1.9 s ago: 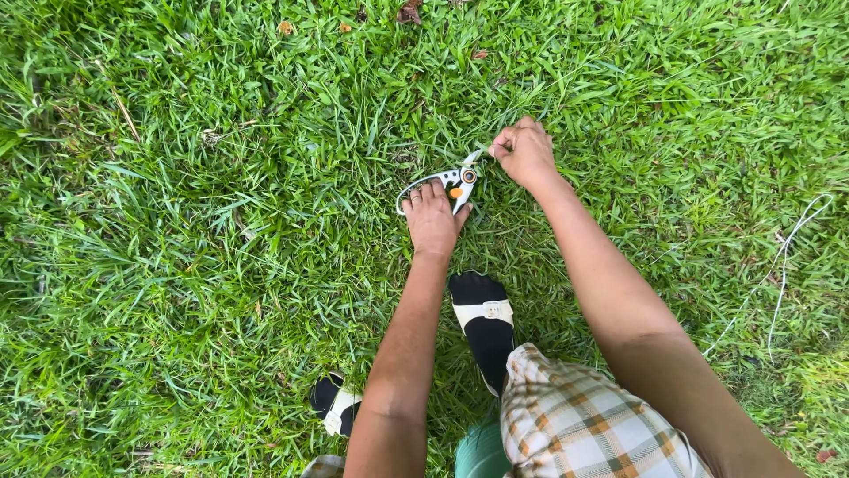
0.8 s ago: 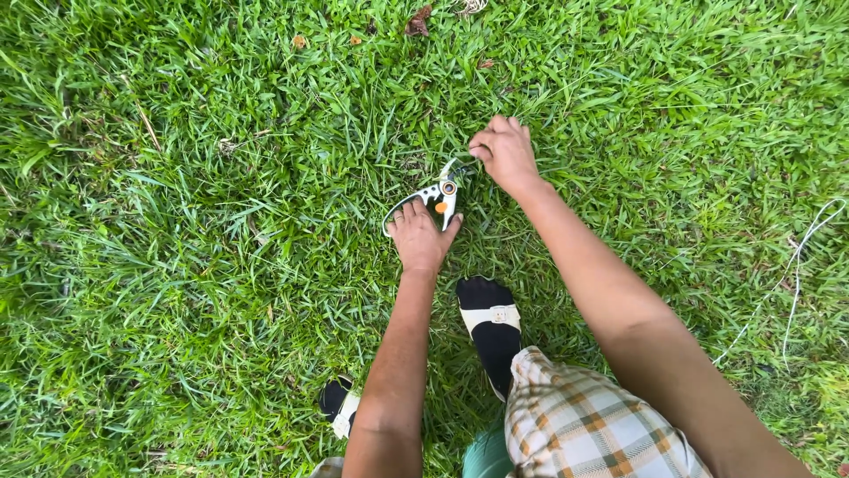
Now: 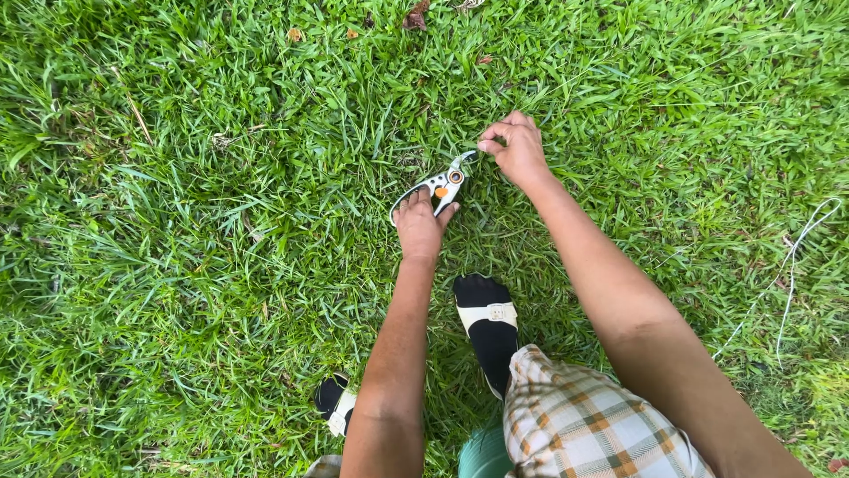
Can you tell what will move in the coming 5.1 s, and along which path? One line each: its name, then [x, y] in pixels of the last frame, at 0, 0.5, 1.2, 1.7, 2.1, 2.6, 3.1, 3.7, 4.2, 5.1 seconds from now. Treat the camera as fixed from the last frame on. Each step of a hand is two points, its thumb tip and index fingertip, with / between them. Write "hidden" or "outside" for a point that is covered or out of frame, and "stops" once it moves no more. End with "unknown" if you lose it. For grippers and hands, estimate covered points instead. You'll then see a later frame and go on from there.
white pruning shears with orange knob: [436, 185] [442, 186] [442, 184] [427, 194] [445, 187] [453, 180] [433, 196] [442, 209] [459, 212] [415, 212]
left hand: [458, 208]/[425, 191] [470, 207]/[429, 187] [470, 204]/[429, 188] [454, 219]/[411, 198] [471, 214]/[430, 186] [473, 203]/[444, 183] [455, 228]/[415, 194] [458, 242]/[425, 206] [475, 243]/[445, 210] [435, 245]/[402, 211]
right hand: [479, 149]/[483, 140] [473, 152]/[476, 145] [467, 142]/[471, 136] [501, 178]/[491, 140] [492, 156]/[494, 151] [495, 155]/[497, 149] [492, 209]/[521, 191] [490, 217]/[520, 192] [503, 194]/[504, 190] [476, 192]/[475, 190]

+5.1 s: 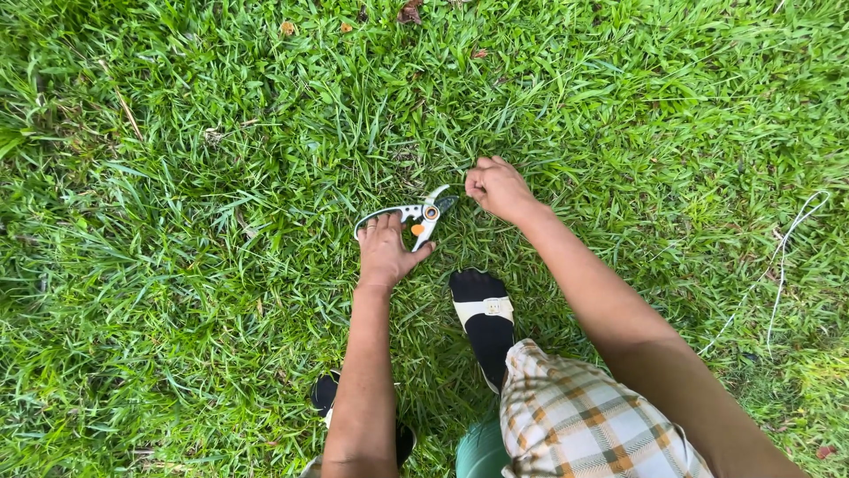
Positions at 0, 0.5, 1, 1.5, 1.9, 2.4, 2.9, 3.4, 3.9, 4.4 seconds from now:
white pruning shears with orange knob: [411, 216] [432, 216] [406, 212] [432, 220] [428, 222] [430, 187] [428, 184] [445, 190] [426, 192] [451, 192]
left hand: [432, 250]/[398, 215] [449, 243]/[421, 217] [429, 244]/[389, 213] [451, 250]/[417, 219] [452, 249]/[415, 222] [457, 214]/[414, 189] [451, 207]/[414, 187] [469, 214]/[433, 192] [452, 221]/[411, 192] [473, 223]/[438, 188]
right hand: [473, 196]/[472, 194] [474, 196]/[470, 194] [471, 215]/[461, 197] [468, 199]/[469, 193] [477, 187]/[473, 184] [476, 152]/[473, 149] [478, 153]/[480, 149] [480, 156]/[483, 153] [486, 163]/[497, 149] [496, 175]/[497, 170]

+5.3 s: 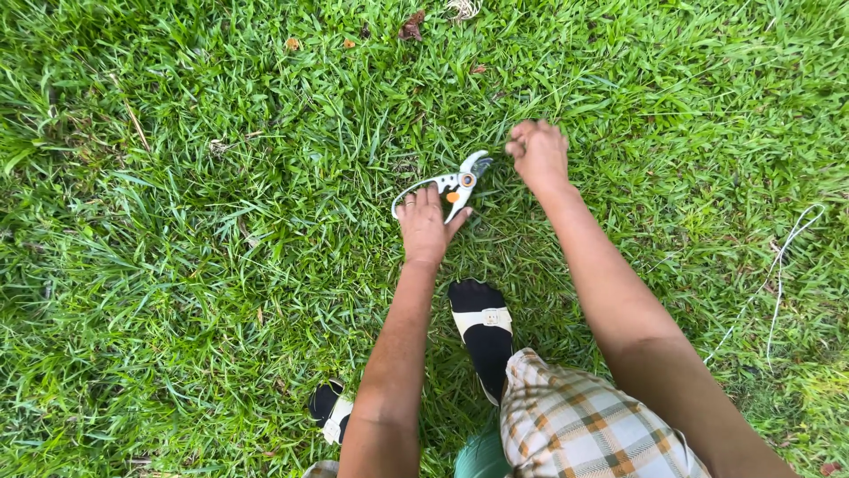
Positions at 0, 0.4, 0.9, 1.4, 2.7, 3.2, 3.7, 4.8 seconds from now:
left hand: [472, 213]/[430, 186] [459, 212]/[418, 179] [457, 196]/[429, 174] [462, 207]/[420, 176] [453, 216]/[416, 186] [472, 201]/[435, 174] [463, 199]/[435, 177] [457, 212]/[421, 181]
right hand: [504, 147]/[512, 138] [489, 151]/[491, 150] [492, 152]/[489, 151] [474, 158]/[479, 140] [475, 157]/[481, 144] [492, 150]/[487, 150] [494, 149]/[489, 149] [501, 159]/[496, 159]

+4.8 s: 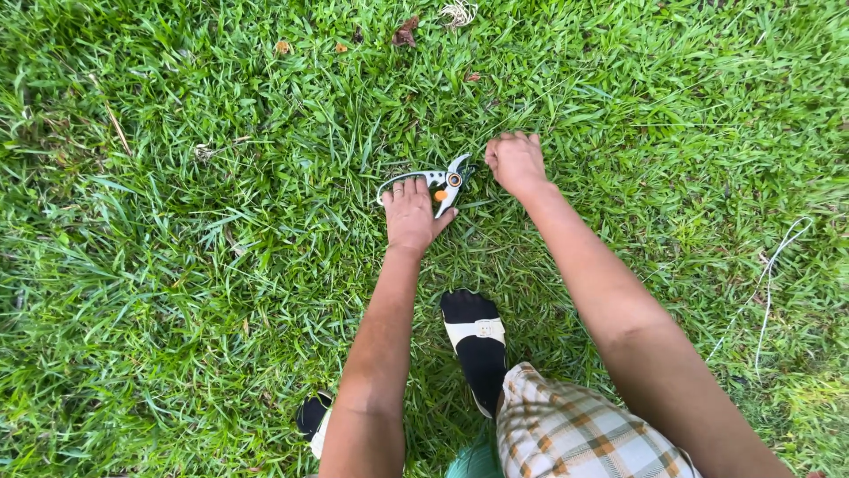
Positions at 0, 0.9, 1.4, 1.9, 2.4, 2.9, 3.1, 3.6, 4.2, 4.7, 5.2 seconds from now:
white pruning shears with orange knob: [434, 183] [448, 185] [442, 186] [427, 173] [436, 166] [419, 172] [415, 186] [437, 185] [444, 194] [444, 186] [451, 143]
left hand: [455, 214]/[419, 182] [469, 216]/[436, 185] [463, 215]/[426, 185] [451, 201]/[410, 173] [454, 190]/[424, 169] [442, 202]/[401, 172] [436, 219]/[398, 186] [453, 212]/[426, 184] [458, 227]/[429, 187] [455, 213]/[433, 183] [460, 183]/[434, 134]
right hand: [500, 163]/[495, 162] [505, 168]/[499, 168] [495, 149]/[491, 145] [478, 143]/[473, 136] [474, 143]/[472, 135] [479, 144]/[485, 144] [483, 173]/[487, 170] [487, 170]/[482, 169] [508, 177]/[507, 178] [483, 167]/[482, 164] [527, 94]/[529, 96]

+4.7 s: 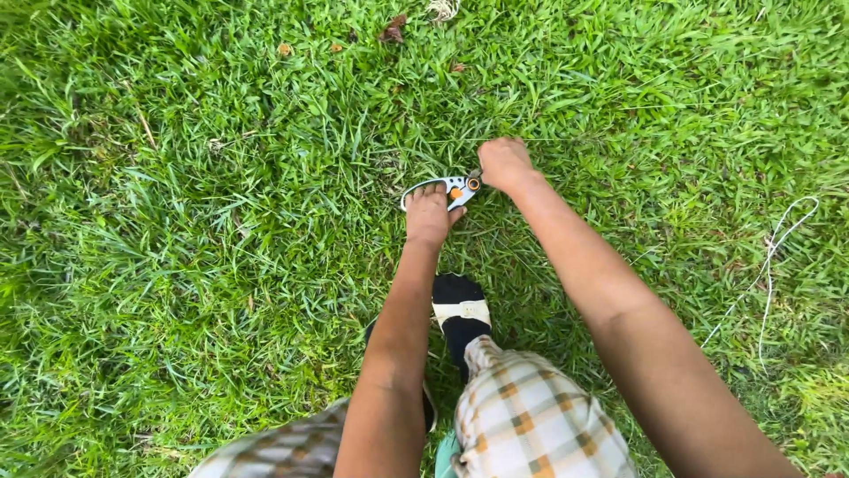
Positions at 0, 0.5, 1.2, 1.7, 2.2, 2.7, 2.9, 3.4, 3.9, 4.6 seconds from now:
white pruning shears with orange knob: [451, 187] [456, 145] [446, 177] [444, 183] [442, 184] [421, 176] [430, 184] [442, 191] [441, 192] [454, 184]
left hand: [463, 214]/[441, 184] [466, 183]/[439, 136] [457, 213]/[428, 172] [459, 213]/[430, 180] [458, 211]/[428, 183] [444, 205]/[404, 178] [448, 212]/[411, 180] [458, 221]/[427, 192] [459, 218]/[431, 193] [469, 213]/[439, 183]
right hand: [489, 167]/[489, 164] [530, 92]/[531, 94] [507, 181]/[505, 173] [496, 167]/[498, 163] [482, 166]/[484, 164] [487, 157]/[501, 126] [484, 179]/[486, 151] [491, 178]/[483, 174] [490, 166]/[484, 166] [513, 159]/[512, 158]

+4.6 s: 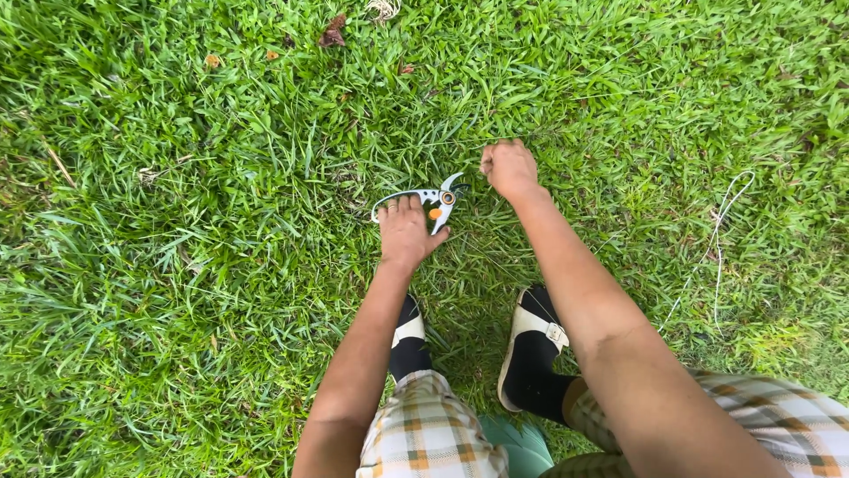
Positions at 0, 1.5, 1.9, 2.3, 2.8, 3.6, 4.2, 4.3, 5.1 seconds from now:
white pruning shears with orange knob: [428, 202] [420, 198] [405, 189] [384, 200] [379, 206] [401, 192] [385, 203] [383, 202] [389, 187]
left hand: [447, 233]/[412, 201] [439, 225]/[406, 202] [430, 214]/[390, 194] [409, 226]/[372, 209] [404, 232]/[365, 214] [419, 218]/[388, 196] [412, 230]/[368, 205] [410, 230]/[367, 208] [410, 210]/[381, 194]
right hand: [488, 170]/[487, 168] [457, 166]/[459, 163] [481, 159]/[484, 146] [461, 183]/[455, 178] [445, 176]/[445, 166] [438, 166]/[442, 166] [434, 158]/[442, 126] [428, 159]/[433, 141] [443, 147]/[439, 146]

